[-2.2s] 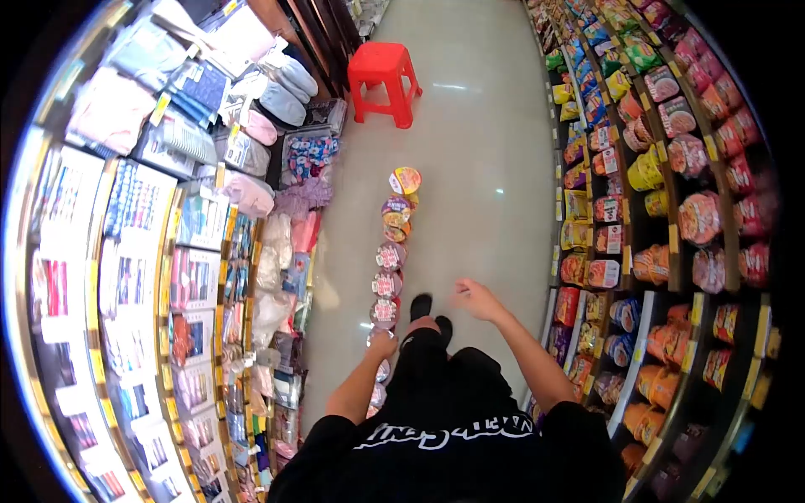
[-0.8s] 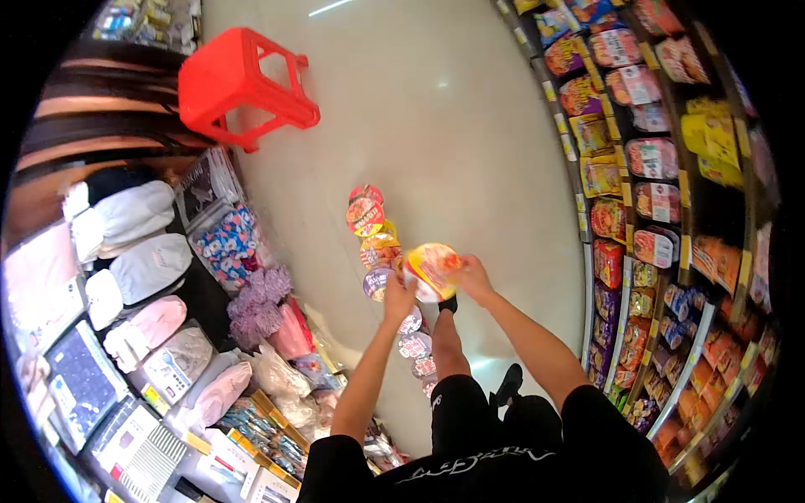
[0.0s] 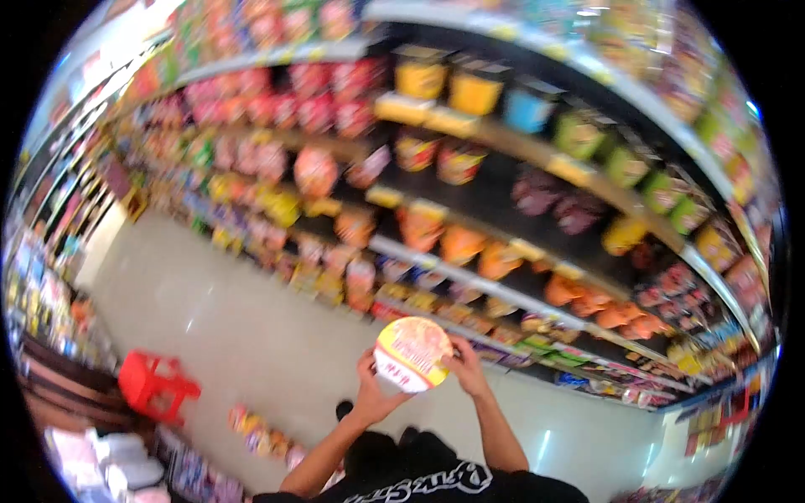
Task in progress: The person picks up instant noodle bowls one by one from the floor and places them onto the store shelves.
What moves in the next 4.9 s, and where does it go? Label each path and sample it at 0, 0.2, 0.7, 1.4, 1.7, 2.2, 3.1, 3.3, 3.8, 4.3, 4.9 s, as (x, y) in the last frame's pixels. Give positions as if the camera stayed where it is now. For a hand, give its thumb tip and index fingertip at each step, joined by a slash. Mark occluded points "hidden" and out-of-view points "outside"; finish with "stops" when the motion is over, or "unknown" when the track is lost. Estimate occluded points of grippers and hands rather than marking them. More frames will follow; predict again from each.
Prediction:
yellow and white noodle bowl: (413, 353) (526, 322) (739, 213) hidden hidden hidden hidden hidden hidden hidden hidden
purple noodle bowl: (258, 442) (258, 442) (258, 442) (258, 442) (258, 442) (258, 442) (258, 442) (258, 442) (258, 442) (256, 442) (321, 457)
left hand: (415, 391)/(379, 354) (517, 373)/(492, 320) (730, 246)/(728, 179) unknown
right hand: (442, 359)/(443, 341) (544, 370)/(567, 313) (728, 261)/(758, 231) unknown

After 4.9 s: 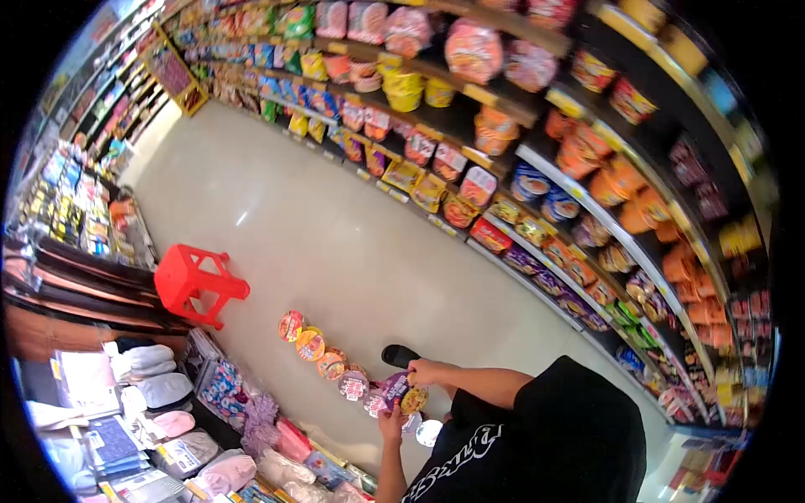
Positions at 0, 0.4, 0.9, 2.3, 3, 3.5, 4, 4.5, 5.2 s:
purple noodle bowl: (404, 394) (502, 408) (606, 382) (664, 392) (622, 348) (604, 301) (612, 300) (619, 306) (634, 290)
stack of two purple noodle bowls: hidden (638, 290) (638, 290) (638, 290) (638, 290) (638, 290) (638, 290) (638, 290) (623, 254)
left hand: (396, 405)/(391, 410) (488, 423)/(483, 428) (590, 390)/(582, 392) (659, 391)/(654, 391) (614, 347)/(609, 342) (597, 313)/(598, 298) (606, 314)/(605, 291) (613, 317)/(613, 295) (619, 274)/(612, 263)
right hand: (412, 380)/(410, 375) (517, 399)/(516, 389) (622, 379)/(622, 370) (672, 396)/(672, 390) (631, 349)/(634, 342) (612, 306)/(618, 299) (604, 319)/(620, 305) (612, 312)/(623, 311) (629, 298)/(639, 295)

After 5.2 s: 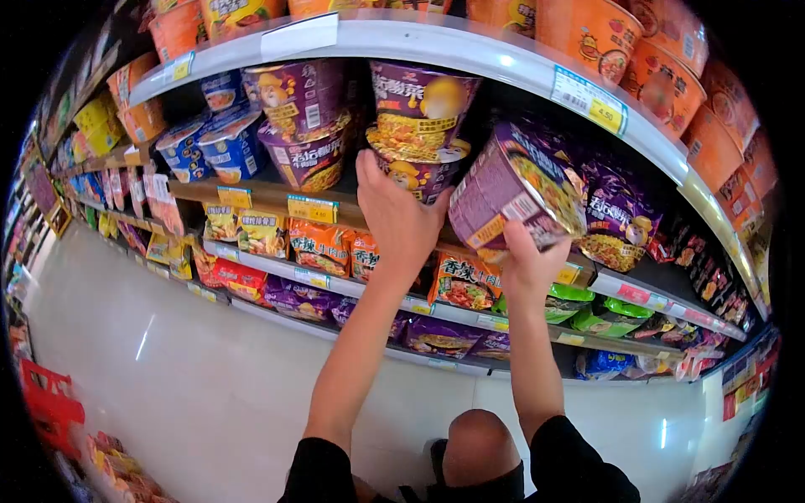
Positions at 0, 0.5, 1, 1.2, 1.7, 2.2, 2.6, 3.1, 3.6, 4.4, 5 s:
purple noodle bowl: (516, 191) (477, 174) (471, 167) (451, 189) hidden hidden hidden hidden hidden hidden hidden
stack of two purple noodle bowls: (420, 128) (383, 121) (372, 124) (343, 136) hidden hidden hidden hidden hidden hidden hidden
left hand: (446, 186)/(372, 149) (406, 180)/(331, 136) (395, 190)/(326, 146) (383, 251)/(331, 205) (291, 455)/(265, 441) outside outside outside unknown
right hand: (511, 221)/(546, 204) (456, 182)/(505, 165) (450, 191)/(527, 164) (447, 209)/(513, 178) (259, 417)/(239, 385) outside outside outside unknown

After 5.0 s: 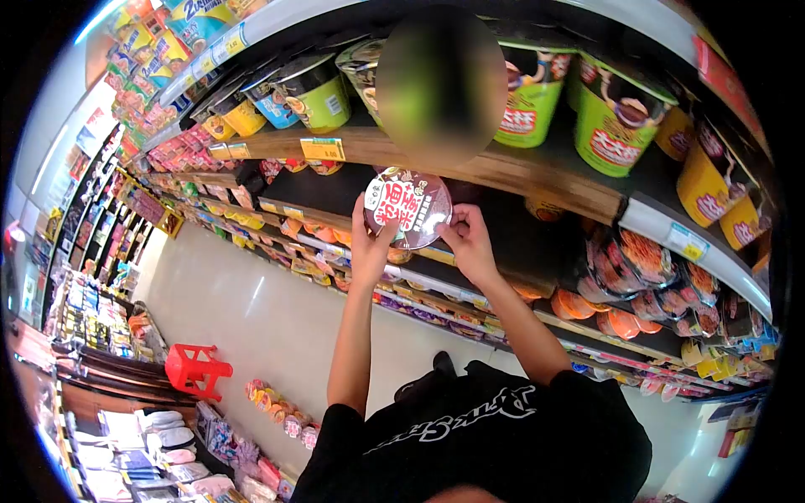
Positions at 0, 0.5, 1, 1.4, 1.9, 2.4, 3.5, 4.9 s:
maroon noodle bowl: (407, 207) (408, 189) (410, 200) stops
maroon noodle bowl: (378, 475) (378, 475) (378, 475) (378, 475) (378, 475) (377, 472) (314, 396) (349, 185)
left hand: (397, 221)/(373, 195) (390, 195)/(367, 182) (399, 357)/(400, 357) (408, 466)/(414, 468) (397, 489)/(402, 492) (373, 480)/(371, 480) (296, 409)/(291, 401) (329, 177)/(323, 164)
right hand: (441, 228)/(450, 215) (429, 206)/(437, 195) (397, 330)/(402, 309) (400, 475)/(391, 457) (371, 481)/(372, 473) (370, 469)/(369, 463) (328, 403)/(327, 386) (334, 226)/(350, 209)

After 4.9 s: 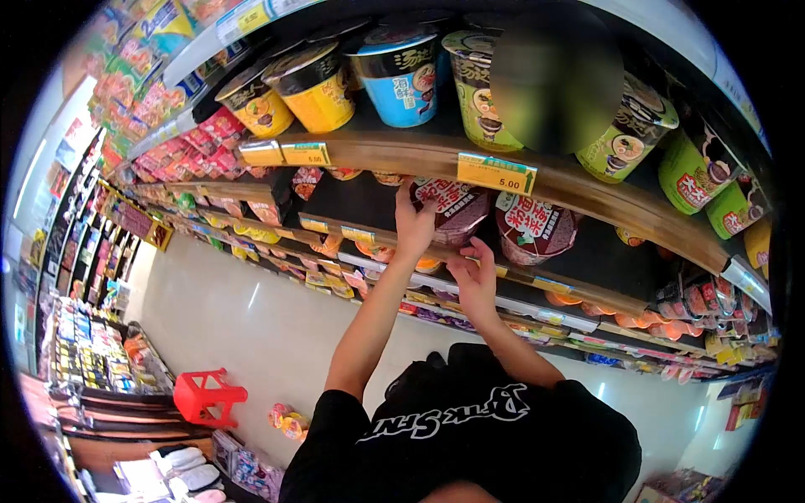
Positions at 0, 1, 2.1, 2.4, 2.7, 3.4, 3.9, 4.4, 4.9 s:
maroon noodle bowl: (405, 478) (405, 478) (406, 482) (409, 473) (407, 455) (497, 361) (586, 294) (597, 246) (588, 226)
left hand: (430, 196)/(415, 177) (397, 467)/(406, 463) (400, 488)/(401, 490) (405, 482)/(402, 482) (399, 462)/(398, 464) (473, 384)/(446, 361) (561, 337)/(508, 264) (578, 240)/(549, 196) (565, 196)/(561, 183)
right hand: (454, 263)/(470, 240) (402, 475)/(391, 462) (409, 475)/(406, 470) (410, 464)/(412, 460) (416, 446)/(418, 440) (527, 365)/(537, 351) (590, 324)/(603, 290) (590, 270)/(606, 227) (592, 218)/(597, 201)

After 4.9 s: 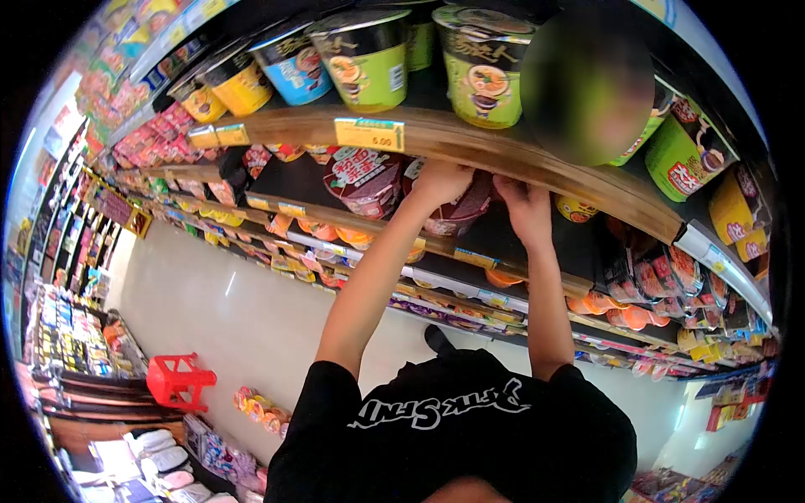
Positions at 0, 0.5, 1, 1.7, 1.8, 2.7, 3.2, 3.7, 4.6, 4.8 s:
maroon noodle bowl: (475, 180) (361, 237) (361, 237) (361, 237) (361, 237) (361, 237) (361, 237) hidden hidden hidden
maroon noodle bowl: (334, 453) (334, 453) (334, 453) (334, 453) (334, 453) (343, 452) (339, 391) (380, 282) (412, 169) (411, 168)
left hand: (474, 160)/(471, 148) (393, 354)/(388, 346) (395, 481)/(397, 482) (343, 471)/(345, 472) (340, 468)/(341, 470) (343, 464)/(342, 466) (327, 407)/(316, 402) (374, 335)/(324, 282) (413, 154)/(406, 143) (406, 143)/(403, 135)
right hand: (499, 179)/(508, 162) (369, 327)/(370, 303) (341, 441)/(322, 422) (332, 454)/(334, 447) (335, 452)/(337, 446) (332, 445)/(334, 439) (349, 394)/(355, 374) (419, 323)/(436, 285) (435, 169)/(438, 151) (426, 168)/(427, 155)

